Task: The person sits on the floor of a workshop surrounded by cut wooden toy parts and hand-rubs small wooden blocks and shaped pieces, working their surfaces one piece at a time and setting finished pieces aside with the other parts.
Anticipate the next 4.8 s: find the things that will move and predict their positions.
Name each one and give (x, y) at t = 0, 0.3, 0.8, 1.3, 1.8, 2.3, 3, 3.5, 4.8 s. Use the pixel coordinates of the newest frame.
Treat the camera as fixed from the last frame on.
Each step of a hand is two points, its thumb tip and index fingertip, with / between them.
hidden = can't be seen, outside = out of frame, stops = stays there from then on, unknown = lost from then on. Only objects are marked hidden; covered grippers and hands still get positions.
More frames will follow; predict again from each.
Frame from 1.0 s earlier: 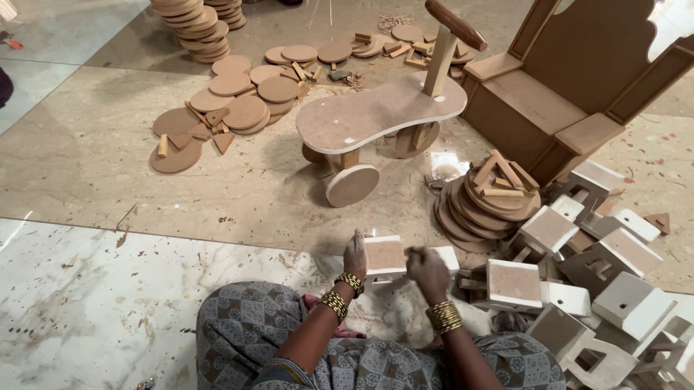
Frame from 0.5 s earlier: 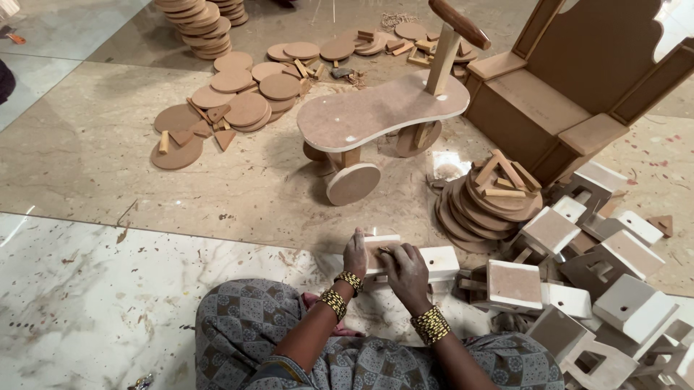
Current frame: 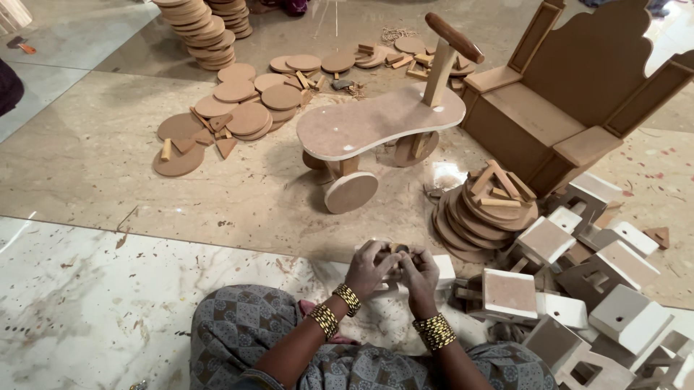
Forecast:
small piece of sandpaper: (398, 250) (398, 252) (385, 244) (374, 237) (377, 234) (392, 239) (399, 254) (454, 260) hidden
left hand: (396, 256)/(387, 250) (391, 253)/(388, 251) (367, 255)/(371, 247) (366, 247)/(369, 239) (366, 240)/(368, 235) (384, 248)/(388, 237) (395, 256)/(394, 251) (399, 258)/(385, 233) (396, 253)/(387, 239)
right hand: (404, 255)/(403, 252) (405, 255)/(402, 250) (404, 262)/(388, 265) (397, 270)/(385, 268) (372, 285)/(372, 268) (370, 277)/(371, 271) (402, 264)/(398, 243) (450, 262)/(457, 257) (393, 273)/(393, 262)

